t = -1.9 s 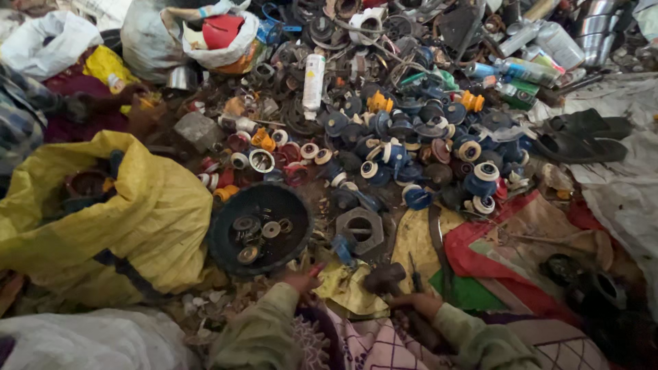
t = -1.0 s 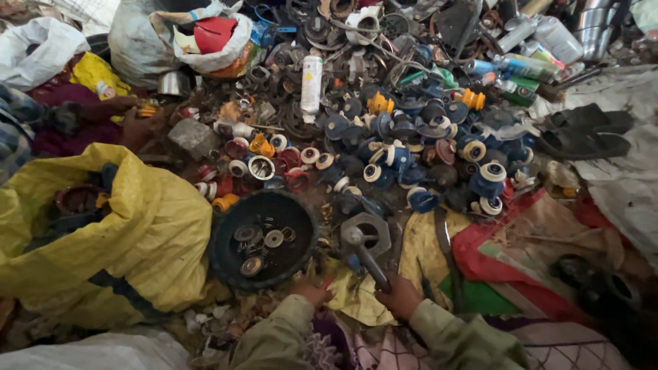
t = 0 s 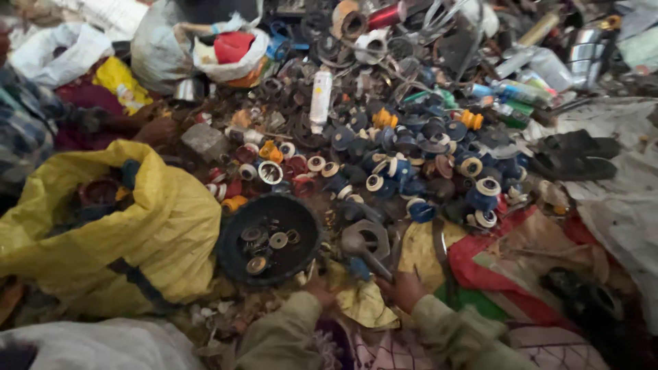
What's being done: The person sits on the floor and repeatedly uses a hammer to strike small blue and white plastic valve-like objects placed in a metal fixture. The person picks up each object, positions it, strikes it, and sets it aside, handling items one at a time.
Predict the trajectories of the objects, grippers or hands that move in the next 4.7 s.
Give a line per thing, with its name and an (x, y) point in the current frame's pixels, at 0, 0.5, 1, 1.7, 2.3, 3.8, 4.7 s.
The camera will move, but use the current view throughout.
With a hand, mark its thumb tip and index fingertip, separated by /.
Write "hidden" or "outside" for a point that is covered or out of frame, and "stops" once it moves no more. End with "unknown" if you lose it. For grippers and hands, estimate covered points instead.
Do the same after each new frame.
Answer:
metal hammer: (364, 253) (486, 148) (364, 244) (372, 233) (381, 259) (413, 295) (413, 295)
red-handled pliers: (331, 285) (336, 282) (335, 279) (331, 284) (336, 285) (369, 327) (384, 330)
blue valve body: (358, 267) (355, 263) (356, 261) (351, 261) (356, 275) (386, 293) (393, 290)
left hand: (347, 288)/(346, 271) (346, 297)/(335, 289) (343, 282)/(320, 283) (344, 299)/(340, 274) (337, 304)/(325, 303) (339, 351)/(340, 326) (365, 356)/(350, 327)
right hand: (373, 281)/(385, 289) (443, 220)/(435, 232) (381, 269)/(391, 287) (384, 255)/(393, 265) (388, 270)/(396, 282) (425, 279)/(410, 283) (452, 256)/(427, 265)

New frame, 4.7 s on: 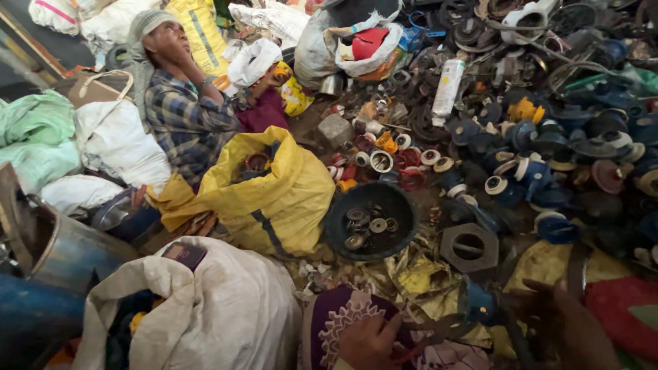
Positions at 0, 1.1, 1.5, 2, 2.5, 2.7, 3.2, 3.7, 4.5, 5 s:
metal hammer: (514, 319) (514, 319) (514, 319) (514, 319) (514, 319) (514, 319) (514, 319) (514, 319) (507, 321) (528, 280)
red-handled pliers: (432, 331) (418, 243) (420, 240) (427, 258) (425, 258) (427, 261) (404, 258) hidden hidden hidden
blue valve body: (476, 302) (445, 208) (433, 217) stops
dark blue regulator valve: (478, 216) (478, 216) (478, 216) (478, 216) (485, 213) (512, 221) (475, 275) (447, 241) (465, 270) (463, 270)
left hand: (408, 349)/(399, 315) (417, 271)/(413, 264) (418, 259)/(417, 242) (428, 278)/(427, 275) (433, 278)/(434, 278) (428, 282)/(426, 263) (462, 300)/(464, 261) (436, 252)/(428, 247) (464, 277)/(457, 268) (468, 280)/(436, 251)
right hand: (564, 285)/(529, 288) (568, 283)/(534, 288) (550, 283)/(523, 291) (520, 264)/(534, 258) (480, 215)/(491, 208) (528, 213)/(538, 213) (524, 296)/(507, 285) (525, 279)/(531, 279) (501, 334)/(497, 342) (521, 314)/(536, 316)

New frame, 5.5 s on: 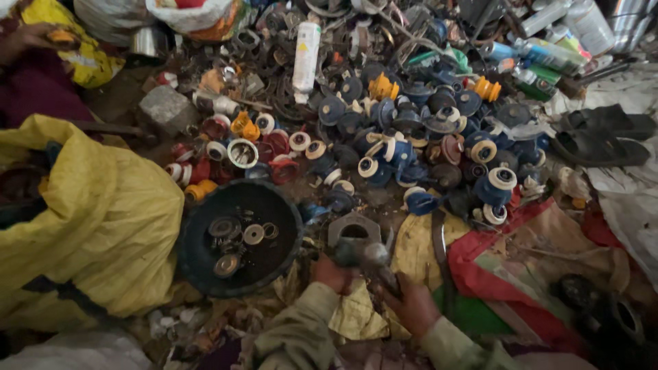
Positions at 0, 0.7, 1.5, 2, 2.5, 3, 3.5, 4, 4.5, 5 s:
metal hammer: (378, 264) (376, 259) (391, 238) (373, 246) (365, 244) (492, 199) (406, 216) (364, 260) (391, 223) (493, 192)
left hand: (359, 270)/(336, 252) (357, 276)/(337, 267) (356, 272)/(339, 257) (352, 261)/(340, 247) (357, 267)/(341, 257) (352, 269)/(333, 256) (353, 268)/(327, 252) (356, 279)/(339, 255) (353, 269)/(337, 255) (349, 270)/(322, 252)
right hand: (381, 292)/(394, 286) (374, 283)/(392, 290) (399, 272)/(403, 285) (374, 273)/(383, 286) (380, 259)/(395, 269) (448, 248)/(437, 257) (407, 246)/(409, 268) (372, 277)/(381, 294) (386, 257)/(393, 268) (469, 233)/(447, 238)

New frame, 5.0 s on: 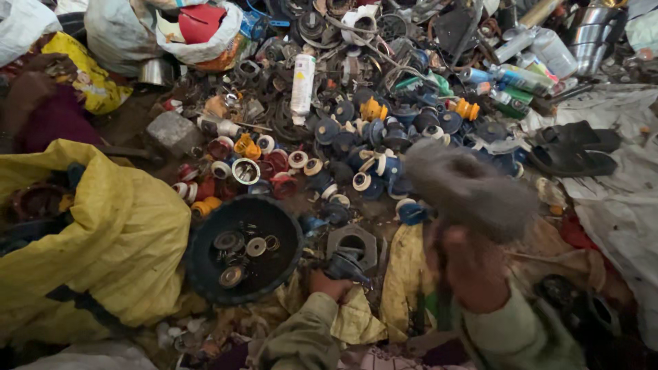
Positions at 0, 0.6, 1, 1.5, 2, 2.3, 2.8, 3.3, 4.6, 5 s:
metal hammer: (468, 197) (386, 277) (410, 271) (397, 274) (402, 258) (365, 267) (386, 274) (410, 263) (394, 257) (398, 277)
dark blue regulator valve: (345, 267) (344, 272) (345, 273) (339, 269) (347, 270) (344, 271) (345, 270) (348, 278) (341, 280) (339, 282)
left hand: (348, 283)/(321, 267) (349, 283)/(337, 273) (347, 278)/(326, 257) (350, 281)/(327, 262) (356, 280)/(337, 265) (357, 280)/(342, 267) (356, 287)/(334, 268) (350, 278)/(348, 286) (346, 283)/(344, 289) (343, 287)/(335, 280)
right hand: (451, 232)/(434, 240) (392, 294)/(400, 302) (403, 296)/(412, 312) (388, 300)/(398, 309) (402, 282)/(405, 298) (370, 288)/(381, 300) (386, 298)/(384, 290) (408, 287)/(412, 299) (402, 276)/(411, 292) (391, 314)/(398, 310)

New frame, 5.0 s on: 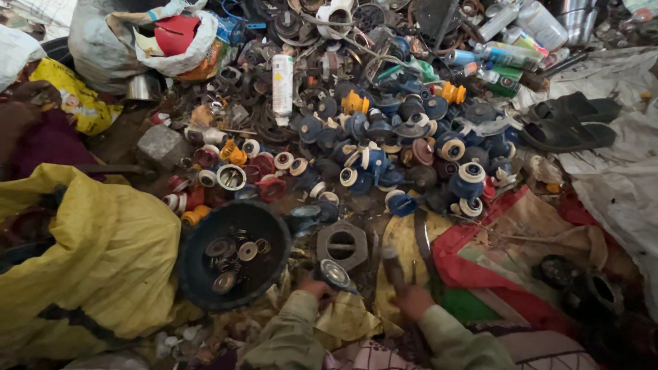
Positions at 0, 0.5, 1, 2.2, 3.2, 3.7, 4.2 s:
metal hammer: (393, 269) (411, 268) (445, 223) (392, 279) (408, 256) (448, 268) (448, 268)
dark blue regulator valve: (335, 277) (326, 287) (333, 315) (333, 315) (328, 310) (336, 293) (373, 276)
round metal diaphragm disc: (334, 273) (328, 284) hidden hidden hidden (343, 290) (378, 269)
left hand: (337, 283)/(329, 276) (324, 286)/(299, 271) (354, 214)/(353, 208) (55, 172)/(22, 137) (324, 298)/(321, 286) (334, 289)/(331, 293) (383, 289)/(375, 272)
right hand: (387, 308)/(395, 303) (379, 277)/(388, 279) (375, 283)/(380, 286) (369, 290)/(375, 283) (367, 286)/(371, 281) (394, 252)/(382, 259) (399, 250)/(374, 257)

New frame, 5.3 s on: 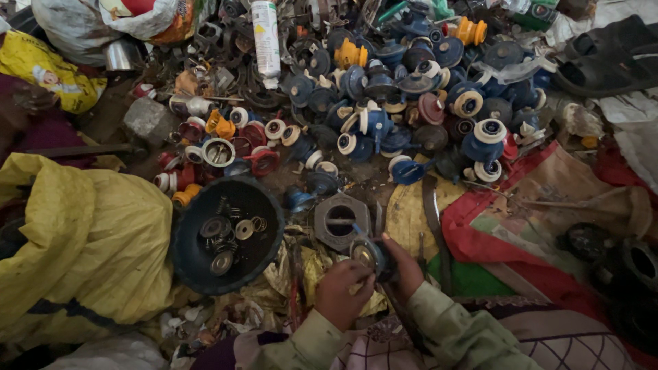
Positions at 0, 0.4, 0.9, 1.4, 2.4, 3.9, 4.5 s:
dark blue regulator valve: (371, 258) (371, 265) (369, 263) (373, 260) (373, 265) (392, 253) (390, 253)
round metal diaphragm disc: (363, 258) (362, 264) (362, 263) (364, 257) hidden (326, 263) (209, 214)
left hand: (372, 279)/(370, 272) (371, 280)/(367, 270) (380, 282)/(360, 270) (373, 276)/(371, 267) (365, 279)/(356, 275) (304, 264)/(311, 263) (260, 240)/(265, 233)
right hand: (390, 236)/(373, 242) (386, 239)/(369, 247) (386, 240)/(368, 245) (390, 240)/(371, 244) (385, 247)/(376, 249) (418, 234)/(387, 230) (420, 234)/(385, 232)

